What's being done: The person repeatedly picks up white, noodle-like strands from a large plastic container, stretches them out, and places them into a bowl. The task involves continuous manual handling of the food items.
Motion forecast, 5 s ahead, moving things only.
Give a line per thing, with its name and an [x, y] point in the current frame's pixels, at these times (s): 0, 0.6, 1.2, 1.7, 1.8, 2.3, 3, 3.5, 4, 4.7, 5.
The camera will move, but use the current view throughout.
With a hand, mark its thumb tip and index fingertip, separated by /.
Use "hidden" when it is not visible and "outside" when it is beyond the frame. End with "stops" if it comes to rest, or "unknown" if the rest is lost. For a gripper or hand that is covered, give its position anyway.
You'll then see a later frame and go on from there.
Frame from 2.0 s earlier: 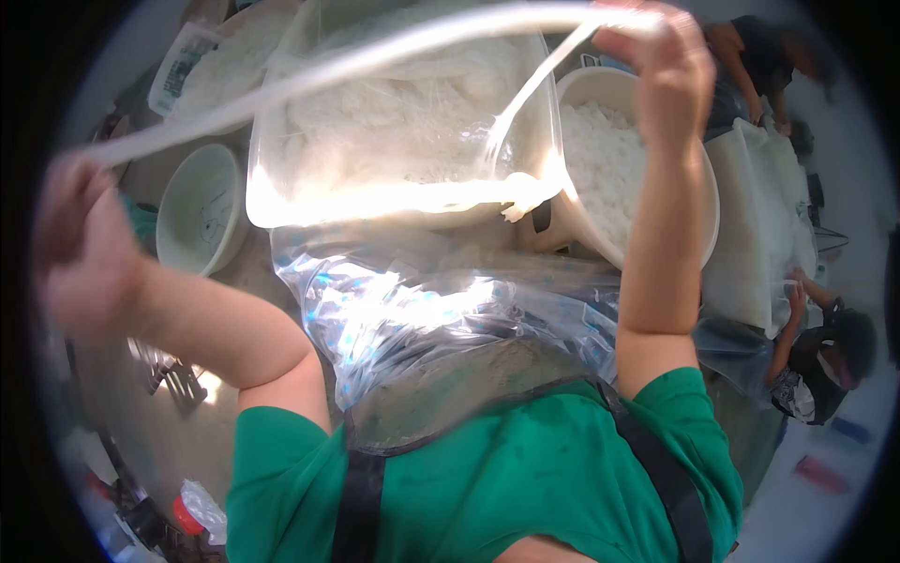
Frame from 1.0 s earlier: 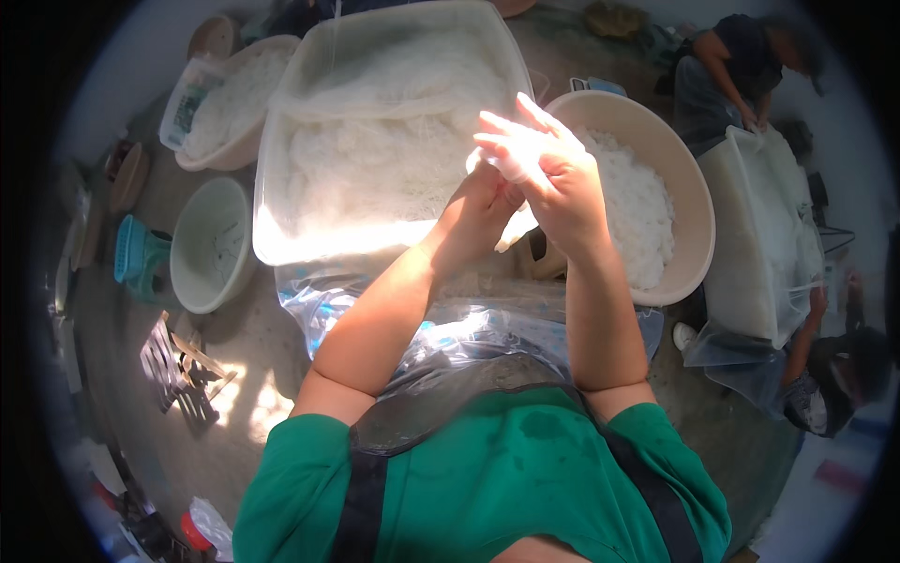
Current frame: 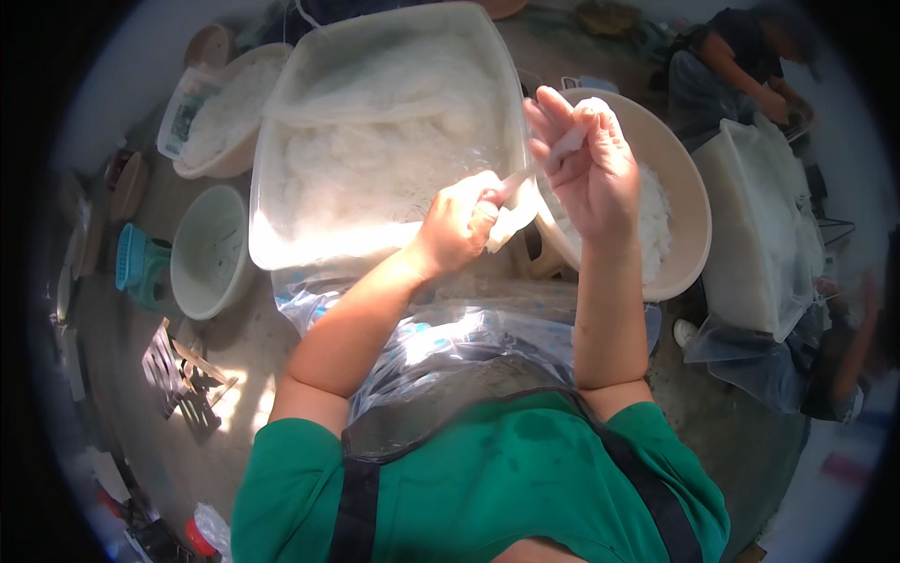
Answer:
bunch of white noodle strands: [541, 159] [472, 177] [469, 228] [440, 231] [436, 239] [408, 234] [434, 229] [453, 230] [447, 218] [445, 208] [295, 95]
left hand: [489, 191]/[496, 198] [452, 97]/[456, 118] [476, 343]/[486, 308] [455, 269]/[421, 212] [455, 266]/[441, 224] [423, 242]/[399, 208] [447, 248]/[426, 209] [465, 245]/[458, 229] [423, 213]/[429, 241] [426, 198]/[427, 225] unknown
right hand: [604, 119]/[586, 115] [472, 199]/[476, 179] [482, 226]/[483, 229] [463, 261]/[470, 262] [460, 264]/[469, 266] [448, 250]/[452, 249] [464, 239]/[461, 247] [467, 247]/[475, 243] [453, 234]/[462, 222] [454, 221]/[467, 206] [498, 173]/[508, 168]

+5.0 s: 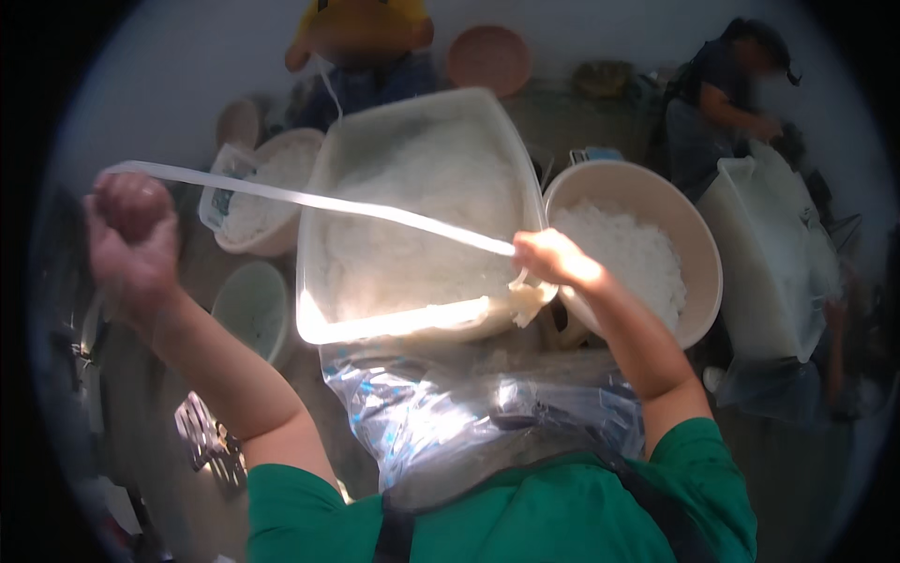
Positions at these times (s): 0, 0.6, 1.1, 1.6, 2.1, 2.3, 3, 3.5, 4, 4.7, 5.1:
bunch of white noodle strands: [345, 207] [492, 270] [496, 293] [524, 325] [525, 237] [537, 261] [533, 267] [519, 264] [561, 255] [549, 272] [550, 258]
left hand: [97, 185]/[104, 210] [478, 296]/[488, 301] [491, 283]/[503, 293] [519, 302]/[530, 313] [509, 225]/[507, 224] [524, 289]/[512, 275] [514, 266]/[525, 275] [493, 269]/[497, 283] [529, 278]/[536, 256] [518, 182]/[522, 193] [553, 286]/[544, 291]
right hand: [514, 259]/[523, 253] [530, 243]/[527, 236] [533, 320]/[536, 316] [532, 340]/[531, 336] [516, 264]/[499, 247] [537, 235]/[532, 232] [541, 247]/[536, 255] [528, 276]/[526, 281] [568, 249]/[559, 243] [524, 286]/[520, 246] [548, 249]/[533, 253]

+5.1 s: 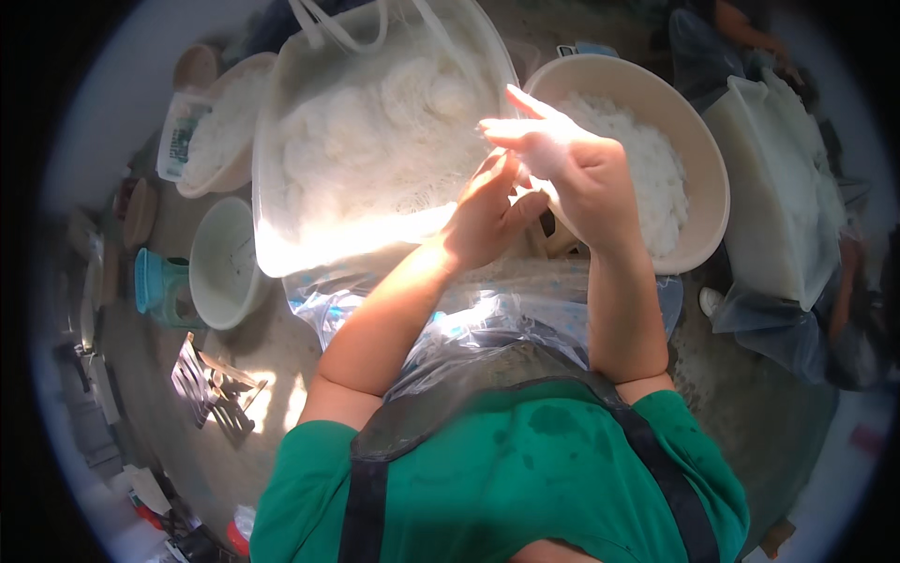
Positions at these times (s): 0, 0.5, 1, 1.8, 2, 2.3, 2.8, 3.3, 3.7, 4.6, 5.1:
bunch of white noodle strands: [534, 152] [521, 134] [550, 142] [547, 147] [508, 143] [665, 161] [592, 119] [570, 119] [548, 144] [576, 139] [467, 200]
left hand: [538, 188]/[528, 193] [496, 131]/[511, 126] [506, 168]/[505, 189] [514, 154]/[534, 174] [507, 128]/[496, 146] [510, 175]/[516, 165] [526, 150]/[543, 146] [522, 89]/[505, 109] [529, 168]/[521, 168] [521, 177]/[533, 179] [434, 164]/[434, 183]
right hand: [531, 140]/[511, 146] [517, 151]/[516, 142] [640, 81]/[608, 73] [548, 131]/[528, 139] [514, 165]/[511, 161] unknown

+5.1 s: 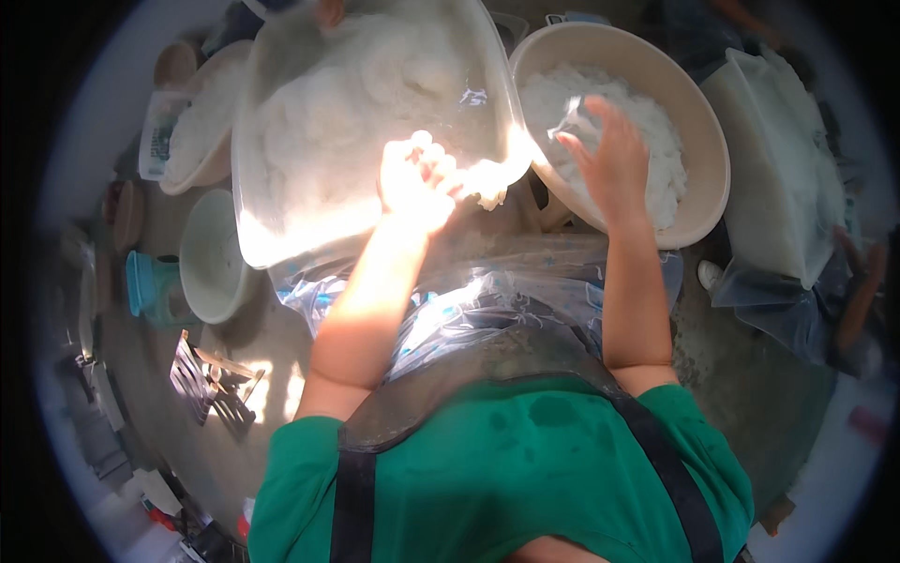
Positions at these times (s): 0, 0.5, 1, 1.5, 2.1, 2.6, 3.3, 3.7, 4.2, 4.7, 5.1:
bunch of white noodle strands: [453, 176] [463, 210] [496, 205] [367, 86] [473, 123] [450, 115] [502, 99] [466, 118] [557, 88] [541, 111] [496, 111]
left hand: [416, 140]/[417, 159] [464, 227]/[473, 231] [481, 188]/[500, 198] [236, 90]/[287, 107] [446, 97]/[439, 103] [503, 129]/[495, 103] [478, 128]/[502, 131] [469, 110]/[449, 129] [487, 148]/[498, 155] [509, 23]/[472, 44] [427, 125]/[450, 147]
right hand: [574, 127]/[587, 109] [515, 210]/[522, 206] [504, 221]/[504, 214] [468, 102]/[460, 102] [461, 132]/[441, 128] [468, 90]/[450, 89] [539, 59]/[495, 58] [472, 134]/[477, 129] [625, 48]/[598, 44] [526, 111]/[528, 74] [520, 33]/[528, 45]

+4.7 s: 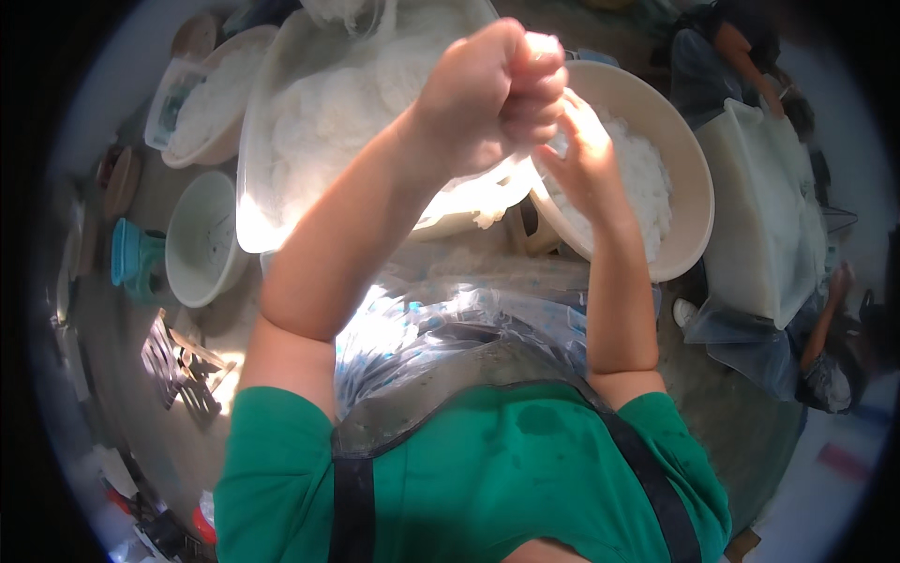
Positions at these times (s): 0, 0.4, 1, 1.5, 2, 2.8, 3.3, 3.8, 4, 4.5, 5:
bunch of white noodle strands: [551, 141] [507, 135] [418, 240] [438, 275] [439, 284] [442, 220] [474, 89] [462, 98] [493, 135] [482, 130] [552, 102]
left hand: [540, 60]/[506, 74] [440, 140]/[457, 164] [401, 239]/[413, 227] [422, 277]/[435, 277] [420, 275]/[440, 278] [407, 220]/[428, 208] [408, 295]/[404, 284] [454, 42]/[471, 41] [429, 124]/[431, 135] [467, 122]/[469, 153] [490, 116]/[511, 116]
right hand: [535, 139]/[542, 106] [542, 67]/[546, 80] [513, 244]/[517, 241] [452, 296]/[447, 291] [458, 297]/[446, 299] [463, 227]/[463, 222] [490, 48]/[493, 47] [431, 147]/[422, 97] [474, 99]/[464, 85] [499, 120]/[489, 115] [623, 74]/[606, 71]

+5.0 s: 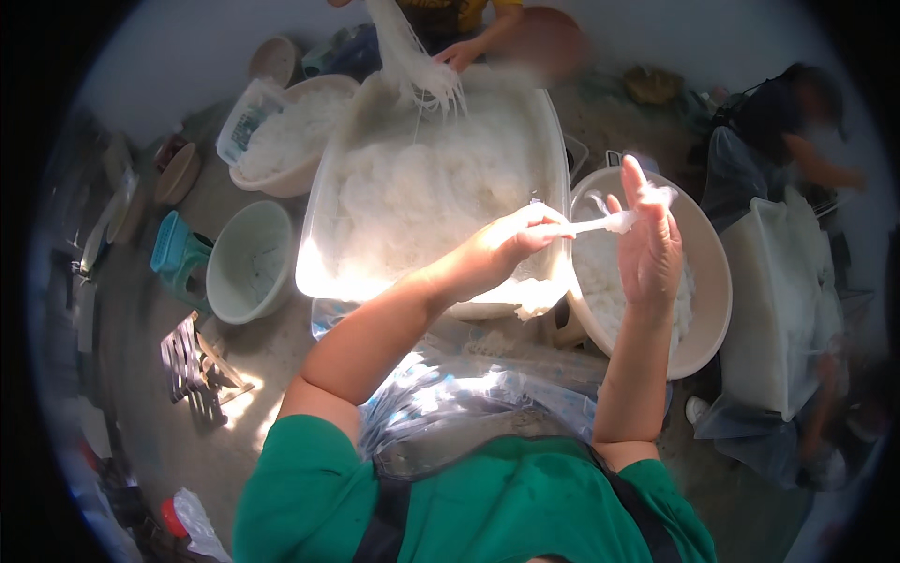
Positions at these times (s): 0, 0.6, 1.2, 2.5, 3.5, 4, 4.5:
bunch of white noodle strands: [598, 224] [554, 213] [545, 229] [598, 224] [581, 240] [589, 239] [572, 228]
left hand: [550, 232]/[564, 230] [559, 206]/[555, 223] [578, 261]/[565, 246] [535, 213]/[532, 222] [549, 267]/[551, 250] [567, 248]/[572, 275] [556, 225]/[562, 206]
right hand: [656, 203]/[643, 200] [610, 215]/[617, 194] [568, 223]/[552, 217] [653, 216]/[642, 204] [616, 213]/[601, 203] [617, 220]/[594, 218] [564, 239]/[565, 239]

